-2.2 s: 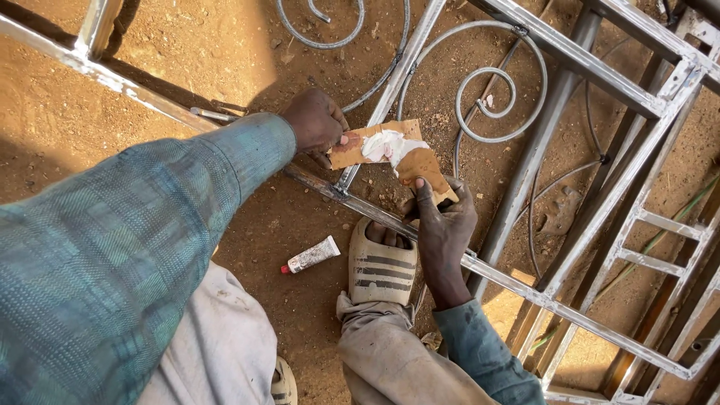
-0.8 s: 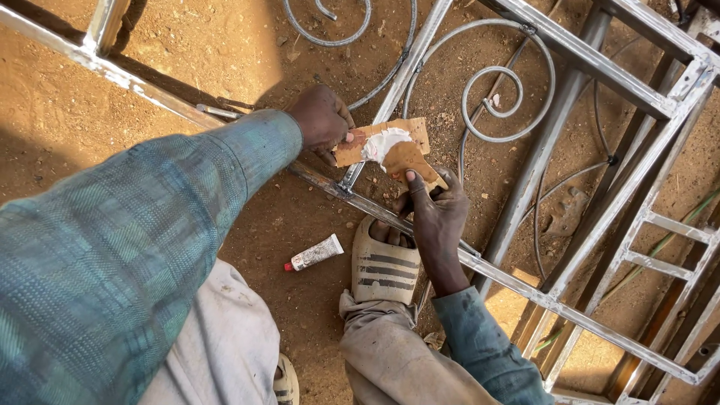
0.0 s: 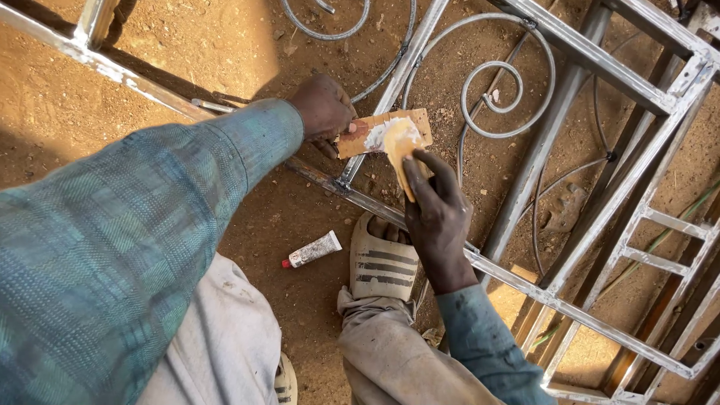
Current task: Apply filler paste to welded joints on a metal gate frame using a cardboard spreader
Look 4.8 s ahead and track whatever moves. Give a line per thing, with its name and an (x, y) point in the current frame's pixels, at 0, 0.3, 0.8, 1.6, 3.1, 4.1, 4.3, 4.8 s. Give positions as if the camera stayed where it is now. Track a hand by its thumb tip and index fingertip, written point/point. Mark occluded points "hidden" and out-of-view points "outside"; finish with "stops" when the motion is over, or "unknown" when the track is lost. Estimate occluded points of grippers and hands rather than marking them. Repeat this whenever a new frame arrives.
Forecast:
small brown cardboard spreader: (406, 154) (365, 203) (383, 187) (380, 192) (425, 156) (433, 150) (437, 153) (435, 145)
left hand: (355, 132)/(357, 127) (353, 126)/(356, 129) (361, 120)/(353, 124) (359, 116)/(343, 125) (351, 127)/(348, 117) (367, 121)/(357, 121) (361, 121)/(356, 125) (362, 117)/(355, 120)
right hand: (413, 178)/(401, 160) (379, 231)/(360, 211) (397, 209)/(388, 193) (403, 215)/(385, 200) (425, 171)/(441, 152) (435, 158)/(449, 141) (441, 164)/(453, 151) (437, 152)/(450, 137)

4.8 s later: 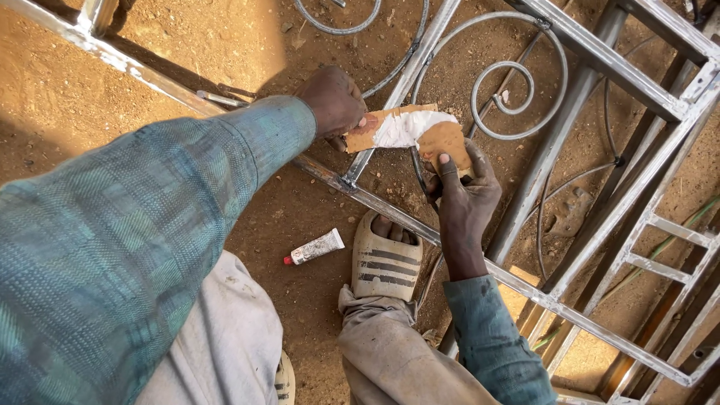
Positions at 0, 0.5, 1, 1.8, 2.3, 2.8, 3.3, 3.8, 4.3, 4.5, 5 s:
small brown cardboard spreader: (443, 146) (437, 148) (420, 159) (391, 164) (390, 158) (382, 168) (395, 187) (439, 168) (427, 169) (438, 163) (423, 169)
left hand: (369, 115)/(362, 118) (377, 116)/(362, 123) (376, 119)/(362, 123) (365, 104)/(360, 112) (357, 126)/(357, 105) (363, 103)/(353, 111) (364, 103)/(361, 109) (361, 104)/(356, 114) (363, 109)/(355, 106) (341, 139)/(360, 109) (363, 105)/(355, 119)
right hand: (445, 154)/(458, 138) (437, 158)/(454, 142) (422, 172)/(436, 151) (390, 194)/(391, 173) (390, 183)/(388, 165) (384, 206)/(382, 178) (416, 215)/(398, 197) (453, 191)/(453, 176) (426, 180)/(430, 168) (439, 173)/(444, 161) (423, 179)/(426, 168)

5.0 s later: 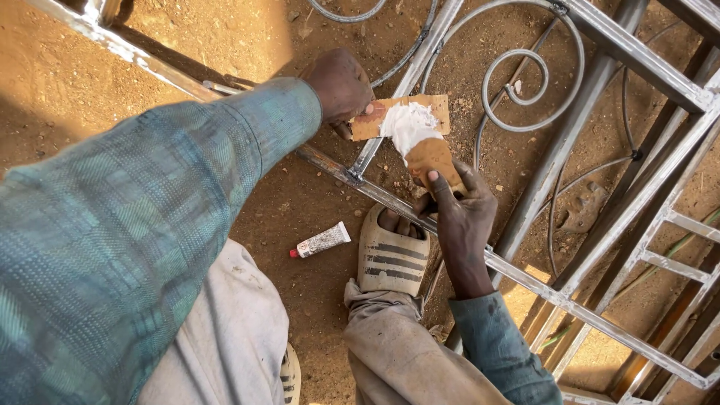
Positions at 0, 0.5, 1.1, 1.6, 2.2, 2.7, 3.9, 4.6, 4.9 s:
small brown cardboard spreader: (431, 161) (456, 143) (432, 156) (433, 144) (431, 150) (431, 149) (428, 158) (395, 141) (405, 182)
right hand: (431, 171)/(433, 160) (457, 152)/(457, 145) (433, 167)/(435, 157) (432, 153)/(436, 140) (433, 161)/(437, 147) (431, 161)/(439, 138) (429, 181)/(429, 165) (398, 161)/(394, 143) (412, 210)/(399, 193)

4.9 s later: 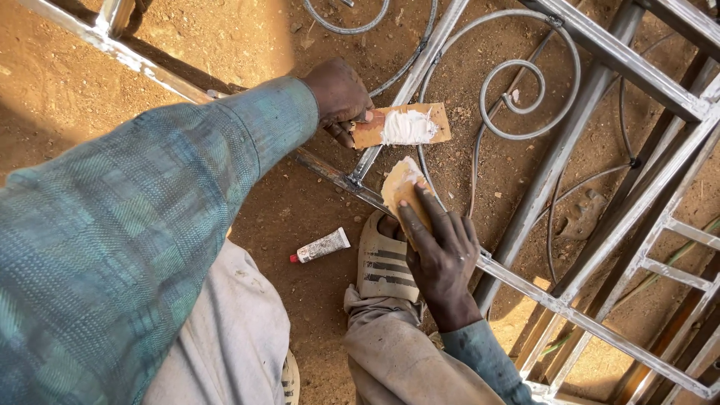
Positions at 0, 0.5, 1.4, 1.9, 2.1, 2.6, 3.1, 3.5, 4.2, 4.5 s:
rectangular cardboard palette with white filler: (401, 125) (400, 124) (407, 136) (412, 134) (408, 133) (415, 135) (418, 130) (417, 132) (419, 143) (423, 139)
small brown cardboard spreader: (406, 192) (411, 193) (479, 164) (480, 164) (472, 162) (468, 164) (458, 165) (464, 167) (455, 165) (468, 149)
left hand: (378, 117)/(370, 119) (379, 116)/(366, 120) (378, 111)/(379, 119) (382, 121)/(382, 125) (388, 119)/(384, 121) (391, 119)/(389, 126) (389, 114)/(388, 122) (392, 115)/(389, 125) (394, 116)/(391, 124) (405, 130)/(401, 130)
right hand: (413, 220)/(401, 203) (420, 215)/(415, 201) (477, 177)/(480, 174) (483, 178)/(484, 172) (472, 174)/(469, 172) (465, 173)/(463, 172) (457, 175)/(454, 176) (463, 177)/(460, 179) (456, 174)/(450, 171) (466, 160)/(461, 158)

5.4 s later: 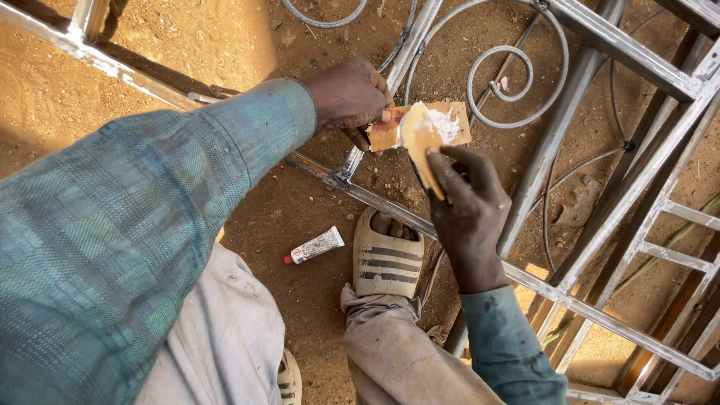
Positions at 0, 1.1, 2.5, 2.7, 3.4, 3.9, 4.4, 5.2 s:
rectangular cardboard palette with white filler: (419, 126) (416, 115) (432, 116) (441, 114) (432, 120) (439, 123) (433, 120) (439, 99)
small brown cardboard spreader: (424, 143) (440, 141) (489, 133) (503, 132) (480, 147) (488, 146) (461, 168) (465, 183)
left hand: (395, 116)/(391, 121) (396, 102)/(388, 110) (390, 105)/(398, 107) (403, 106)/(407, 109) (397, 106)/(401, 114) (406, 117)/(408, 124) (410, 109)/(402, 110) (402, 95)/(397, 98)
right hand: (430, 168)/(436, 148) (442, 158)/(447, 145) (486, 149)/(511, 141) (505, 147)/(530, 139) (479, 162)/(496, 149) (488, 162)/(505, 150) (463, 201)/(463, 192) (469, 209)/(474, 206)

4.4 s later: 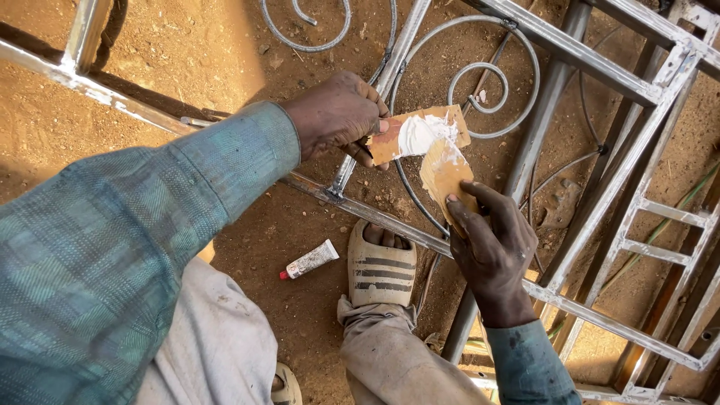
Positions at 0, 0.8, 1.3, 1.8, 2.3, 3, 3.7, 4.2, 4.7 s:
rectangular cardboard palette with white filler: (417, 134) (422, 114) (443, 126) (449, 125) (449, 132) (449, 131) (447, 130) (447, 130) (453, 126)
small brown cardboard spreader: (447, 179) (450, 193) (500, 145) (507, 142) (517, 135) (602, 93) (500, 145) (503, 145) (507, 142)
left hand: (395, 125)/(387, 126) (387, 112)/(382, 115) (414, 119)/(411, 118) (414, 121)/(418, 122) (417, 125)/(422, 126) (421, 139)/(427, 134) (419, 132)/(427, 130) (422, 132)/(430, 129) (427, 128)/(436, 129)
right hand: (451, 210)/(450, 201) (456, 217)/(460, 214) (502, 158)/(516, 158) (558, 142)/(580, 124) (480, 181)/(536, 119) (625, 144)/(602, 109) (669, 103)/outside (673, 113)/(699, 49) (670, 115)/outside

